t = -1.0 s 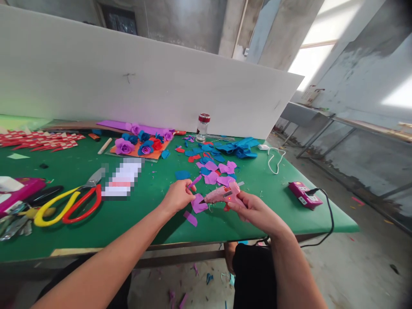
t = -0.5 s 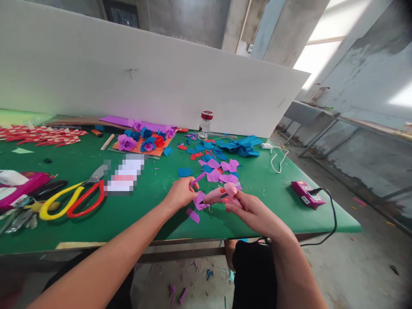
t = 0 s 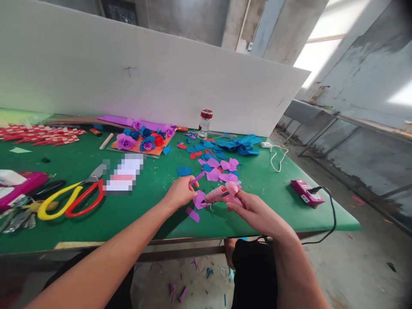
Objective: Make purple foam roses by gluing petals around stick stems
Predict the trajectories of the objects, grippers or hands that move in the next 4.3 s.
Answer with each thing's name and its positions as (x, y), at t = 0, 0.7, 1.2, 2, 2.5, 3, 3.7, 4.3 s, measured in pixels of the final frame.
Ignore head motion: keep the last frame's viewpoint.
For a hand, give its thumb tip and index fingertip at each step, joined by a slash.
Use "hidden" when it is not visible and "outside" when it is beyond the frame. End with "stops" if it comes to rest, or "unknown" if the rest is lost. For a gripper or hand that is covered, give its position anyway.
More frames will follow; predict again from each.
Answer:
pink hot glue gun: (223, 194) (222, 195) (221, 195) (222, 194) (225, 193) (226, 193) (228, 191) (240, 180)
stick stem with purple foam bud: (200, 177) (200, 177) (199, 177) (200, 177) (200, 177) (200, 177) (200, 177) (190, 170)
left hand: (194, 195)/(197, 190) (194, 195)/(197, 190) (194, 195)/(198, 190) (195, 195)/(198, 190) (195, 195)/(198, 189) (195, 194)/(197, 190) (195, 195)/(197, 190) (202, 187)/(198, 181)
right hand: (229, 203)/(231, 208) (227, 203)/(230, 208) (226, 204)/(225, 205) (228, 203)/(229, 206) (230, 202)/(229, 202) (232, 201)/(231, 203) (233, 198)/(233, 202) (243, 188)/(243, 192)

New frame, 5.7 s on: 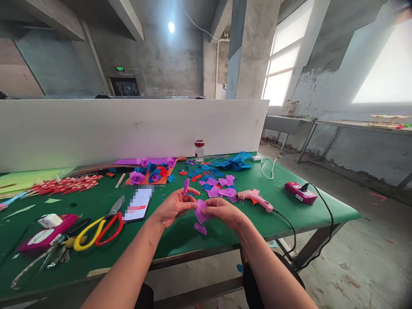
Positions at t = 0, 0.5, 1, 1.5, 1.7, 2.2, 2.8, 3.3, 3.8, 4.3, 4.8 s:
purple foam petal: (202, 210) (215, 190) (209, 193) (207, 193) (207, 192) (205, 194) (204, 195) (204, 196) (205, 194) (203, 195) (202, 195)
stick stem with purple foam bud: (186, 187) (195, 188) (198, 189) (199, 190) (201, 191) (201, 195) stops
left hand: (200, 204)/(199, 195) (198, 202)/(199, 200) (195, 203)/(192, 203) (199, 206)/(195, 208) (201, 208)/(197, 209) (203, 210)/(200, 211) (205, 211)/(201, 212) (206, 212)/(202, 213) (204, 211)/(201, 212) stops
right hand: (202, 210)/(203, 214) (218, 191)/(221, 199) (212, 195)/(218, 205) (212, 194)/(216, 205) (212, 194)/(216, 205) (209, 196)/(209, 205) (209, 196)/(207, 203) (207, 196)/(207, 203) (209, 194)/(208, 201) (208, 196)/(206, 204) (206, 196)/(204, 200)

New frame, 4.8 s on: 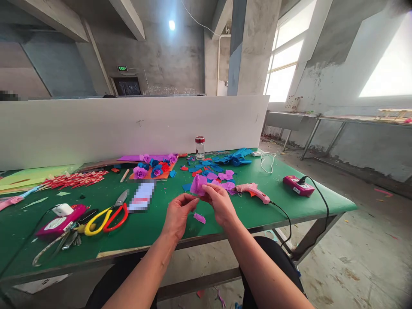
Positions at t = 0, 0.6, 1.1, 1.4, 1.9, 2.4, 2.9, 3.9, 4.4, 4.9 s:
purple foam petal: (199, 185) (197, 185) (198, 185) (198, 185) (193, 184) (190, 185) stops
stick stem with purple foam bud: (197, 187) (194, 186) (195, 186) (194, 186) (191, 185) (188, 185) stops
left hand: (199, 199)/(197, 201) (199, 199)/(195, 201) (199, 200)/(196, 202) (199, 199)/(196, 201) (198, 198)/(194, 200) (190, 194)/(191, 194) (190, 195)/(191, 192) (188, 193)/(189, 191) (184, 190)/(184, 184) (190, 195)/(191, 192)
right hand: (203, 186)/(201, 190) (200, 189)/(200, 190) (202, 188)/(201, 190) (201, 189)/(201, 191) (192, 196)/(193, 197) (192, 195)/(192, 198) (192, 197)/(192, 198) (191, 198)/(193, 197) (191, 199)/(191, 193) (192, 197)/(195, 191)

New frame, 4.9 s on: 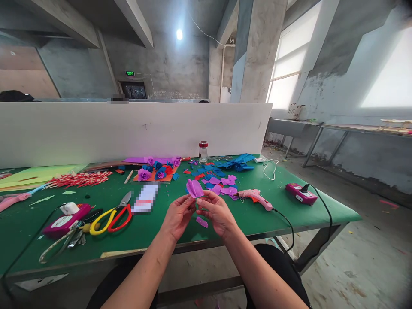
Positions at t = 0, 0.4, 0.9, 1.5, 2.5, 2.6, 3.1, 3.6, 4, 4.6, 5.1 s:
right hand: (198, 200)/(200, 194) (195, 201)/(199, 195) (193, 201)/(199, 196) (196, 201)/(198, 200) (192, 203)/(195, 205) (191, 203)/(194, 206) (191, 203)/(193, 205) (189, 204)/(191, 210) (201, 194)/(200, 193) (191, 204)/(192, 209) (191, 205)/(192, 211)

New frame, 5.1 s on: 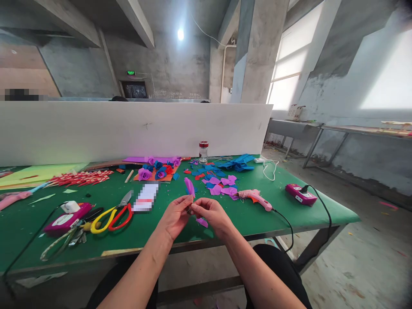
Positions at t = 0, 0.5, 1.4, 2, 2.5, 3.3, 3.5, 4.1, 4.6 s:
stick stem with purple foam bud: (190, 188) (188, 187) (192, 190) (205, 186) (205, 187) (200, 198) (198, 194) (198, 196) (198, 198)
left hand: (194, 197)/(194, 199) (193, 197)/(192, 201) (200, 201)/(195, 203) (203, 201)/(204, 202) (202, 202)/(202, 204) (195, 200)/(197, 200) (198, 200)/(197, 203) (195, 201)/(198, 202) (193, 199)/(196, 198)
right hand: (192, 204)/(192, 211) (192, 207)/(191, 212) (195, 200)/(194, 200) (201, 195)/(201, 197) (202, 195)/(198, 198) (206, 193)/(205, 199) (203, 196)/(203, 192) (204, 200)/(200, 196) (206, 199)/(200, 199)

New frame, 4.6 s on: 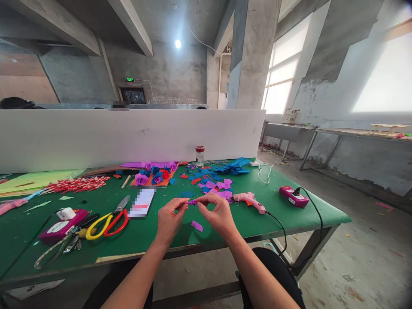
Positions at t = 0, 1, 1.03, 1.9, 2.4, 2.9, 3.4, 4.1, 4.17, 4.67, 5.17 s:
stick stem with purple foam bud: (192, 203) (190, 196) (191, 197) (200, 200) (198, 198) (200, 198) (197, 196) (194, 195) (194, 195) (186, 191) (193, 196)
left hand: (187, 204)/(191, 202) (193, 206)/(195, 205) (193, 206)/(195, 206) (197, 211)/(198, 214) (199, 209)/(199, 214) (201, 210)/(200, 212) (200, 208)/(197, 213) (197, 207)/(197, 206) (197, 207)/(196, 206) (190, 203)/(187, 203) (196, 207)/(192, 208)
right hand: (199, 204)/(193, 204) (195, 207)/(193, 201) (195, 208)/(192, 201) (194, 207)/(193, 209) (194, 208)/(194, 204) (198, 205)/(200, 204) (199, 200)/(197, 204) (197, 204)/(197, 207) (197, 203)/(197, 207) (217, 192)/(216, 194) (254, 201)/(256, 204)

